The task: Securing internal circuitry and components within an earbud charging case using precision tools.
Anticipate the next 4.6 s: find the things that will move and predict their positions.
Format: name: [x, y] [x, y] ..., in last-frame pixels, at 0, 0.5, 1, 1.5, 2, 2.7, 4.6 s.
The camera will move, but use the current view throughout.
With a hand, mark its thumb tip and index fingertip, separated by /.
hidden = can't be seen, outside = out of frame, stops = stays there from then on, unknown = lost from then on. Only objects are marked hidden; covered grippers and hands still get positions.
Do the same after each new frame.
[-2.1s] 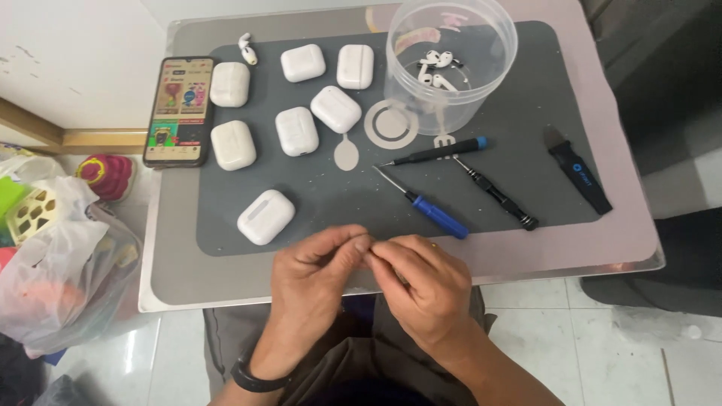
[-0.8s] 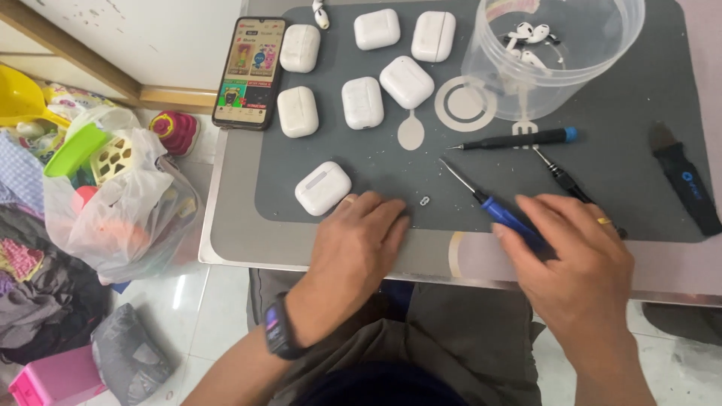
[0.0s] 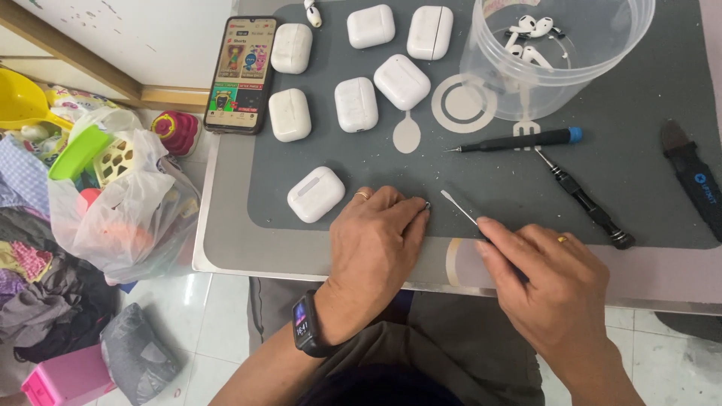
blue-handled metal spudger: [496, 242] [495, 255] [495, 264] [496, 268] [498, 272] [497, 241] [499, 224]
tiny metal component: [428, 205] [434, 214] [434, 218] [435, 220] [433, 220] hidden hidden
left hand: [421, 209]/[423, 207] [423, 217]/[430, 215] [426, 217]/[433, 219] [427, 219]/[433, 218] [417, 229]/[432, 218] [420, 237]/[431, 223] [374, 312]/[377, 323]
right hand: [486, 232]/[483, 227] [488, 244]/[479, 240] [487, 252]/[476, 250] [495, 252]/[478, 251] [492, 258]/[478, 253] [488, 228]/[485, 226] [508, 223]/[508, 208]

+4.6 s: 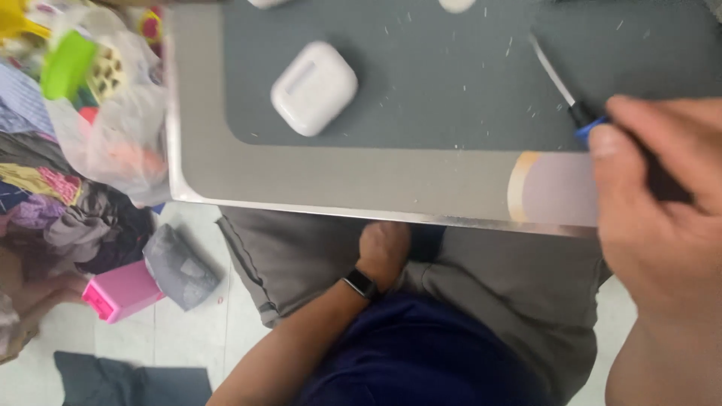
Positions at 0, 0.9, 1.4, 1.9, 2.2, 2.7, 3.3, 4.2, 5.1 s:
white earbud charging case (outer shell): [315, 88] [315, 88] [315, 88] [315, 88] [315, 88] [334, 89] [372, 126] [383, 130] [349, 100]
blue-handled metal spudger: [593, 130] [640, 201] stops
tiny metal component: hidden [474, 151] [461, 166] [454, 137] [423, 122] [407, 100] stops
left hand: [399, 236]/[402, 248] [449, 142]/[453, 198] [447, 155]/[447, 208] [378, 167]/[380, 185] [334, 127]/[268, 42] [284, 88]/[324, 50] [341, 139]/[362, 87] [379, 167]/[364, 113] [350, 137]/[325, 83]
right hand: [610, 128]/[615, 103] [582, 397]/[580, 312] [466, 165]/[460, 144] [473, 141]/[460, 129] [456, 115]/[443, 135] [467, 126]/[455, 110] [399, 149]/[409, 96] [440, 136]/[432, 59] [466, 218]/[466, 147]

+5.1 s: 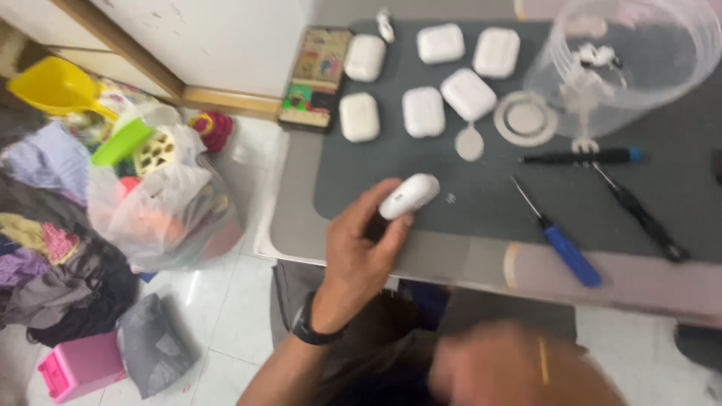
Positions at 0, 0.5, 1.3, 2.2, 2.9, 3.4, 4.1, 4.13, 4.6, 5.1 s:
tiny metal component: [450, 198] [450, 198] [447, 201] [456, 209] [461, 214] [462, 212] [476, 249] [477, 249] [450, 198] [450, 198]
left hand: [406, 217]/[396, 185] [407, 219]/[405, 193] [398, 215]/[394, 190] [415, 221]/[416, 198] [413, 220]/[412, 196] [408, 219]/[409, 196] [403, 219]/[405, 198] [403, 219]/[405, 197] [406, 218]/[403, 194] [389, 223]/[402, 199]
right hand: [483, 263]/[482, 226] [491, 250]/[488, 236] [454, 204]/[451, 195] [469, 207]/[459, 204] [475, 211]/[461, 209] [475, 209]/[463, 207] [488, 250]/[470, 246] [487, 243]/[469, 245] [471, 232]/[474, 257] [644, 405]/[630, 372]

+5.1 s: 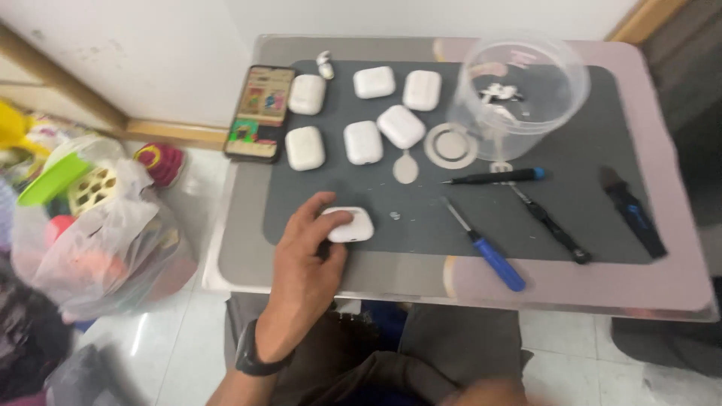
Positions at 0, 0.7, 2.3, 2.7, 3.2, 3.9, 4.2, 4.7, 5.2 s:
white earbud charging case (outer shell): [349, 224] [349, 231] [363, 247] [367, 250] [376, 246] [328, 254] [321, 258] [331, 263] [344, 260]
black flat-bladed pry tool: [632, 212] [632, 212] hidden [373, 250] [394, 262] [317, 327] [275, 339] [283, 334] [317, 320]
left hand: [337, 242]/[347, 218] [345, 253]/[352, 207] [354, 267]/[365, 222] [366, 263]/[368, 232] [349, 248]/[358, 221] [301, 239]/[324, 203] [295, 228]/[324, 217] [303, 239]/[332, 230] [317, 244]/[344, 230]
right hand: [571, 390]/[559, 362] [521, 233]/[527, 228] unknown

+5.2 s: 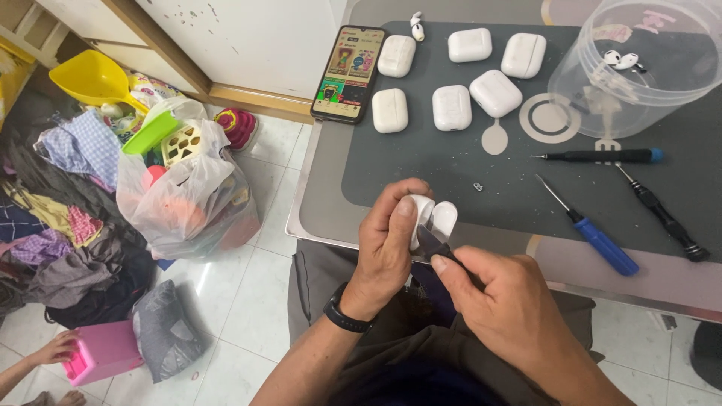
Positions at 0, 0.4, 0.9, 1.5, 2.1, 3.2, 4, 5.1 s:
white earbud charging case (outer shell): [429, 222] [446, 216] [440, 191] [440, 180] [436, 170] [432, 198] [443, 205] [370, 191]
black flat-bladed pry tool: [441, 255] [463, 248] [468, 211] [476, 212] [459, 205] [478, 184] [495, 184] [470, 127]
left hand: [406, 202]/[429, 194] [434, 206]/[448, 191] [440, 187]/[439, 160] [437, 174]/[435, 149] [438, 167]/[432, 143] [431, 185]/[433, 155] [442, 188]/[445, 160] [354, 160]/[374, 147]
right hand: [438, 264]/[476, 303] [449, 254]/[482, 290] [464, 215]/[485, 254] [470, 213]/[492, 251] [461, 220]/[470, 234] [441, 206]/[450, 206] [452, 204]/[456, 197] [449, 167]/[448, 143]

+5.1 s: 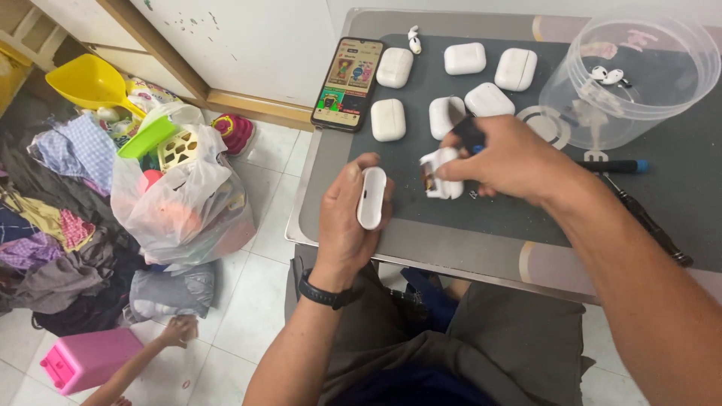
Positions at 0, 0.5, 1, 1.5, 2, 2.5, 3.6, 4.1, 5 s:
white earbud charging case (outer shell): [371, 197] [378, 209] [370, 201] [405, 219] [424, 235] [436, 223] [420, 201] stops
charging case inner circuitry assembly with lid: [441, 174] [427, 166] stops
black flat-bladed pry tool: [470, 138] [547, 184] [638, 239] [588, 218] [546, 199] stops
tiny metal component: [473, 194] [473, 194] [473, 194] [473, 194] [469, 193] [477, 239] hidden hidden [478, 227]
black precision screwdriver: [643, 220] [643, 220] [643, 220] [643, 220] [643, 220] [643, 220] [643, 220] [643, 220] [613, 272]
left hand: [356, 167]/[377, 155] [361, 170]/[392, 170] [353, 174]/[382, 166] [400, 234]/[393, 203] [413, 247]/[425, 225] [441, 243]/[433, 217] [485, 232]/[487, 237] [380, 182]/[386, 190] [475, 236]/[483, 220]

